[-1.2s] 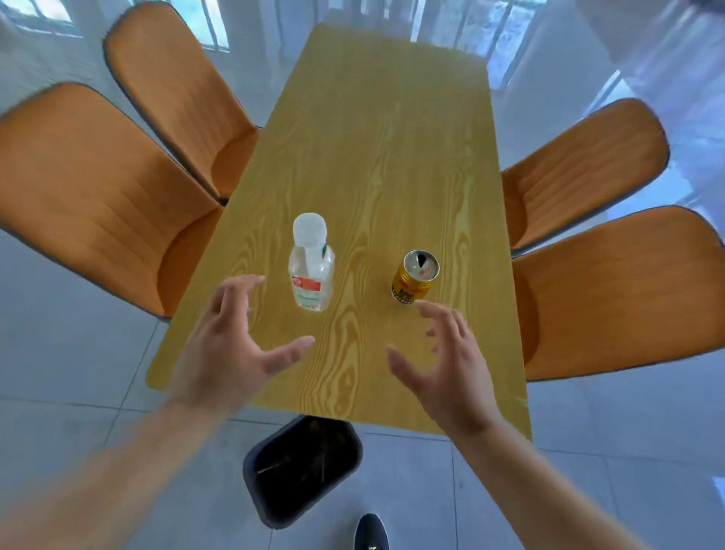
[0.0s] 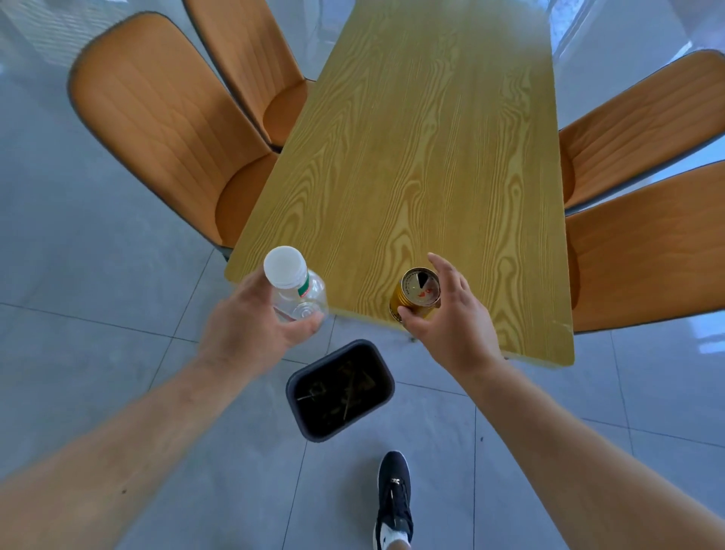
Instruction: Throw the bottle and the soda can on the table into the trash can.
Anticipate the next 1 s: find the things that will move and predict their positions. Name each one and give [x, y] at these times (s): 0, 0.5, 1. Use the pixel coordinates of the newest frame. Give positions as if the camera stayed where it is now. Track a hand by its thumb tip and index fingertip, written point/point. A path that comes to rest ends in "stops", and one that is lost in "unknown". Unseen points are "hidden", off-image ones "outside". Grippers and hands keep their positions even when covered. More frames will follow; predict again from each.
clear plastic bottle with white cap: [296, 290] [270, 369] [277, 380]
gold soda can: [416, 294] [379, 363] [366, 379]
left hand: [322, 315]/[293, 275] [296, 391]/[268, 342] [307, 402]/[273, 341]
right hand: [401, 308]/[434, 256] [368, 376]/[397, 324] [361, 382]/[396, 331]

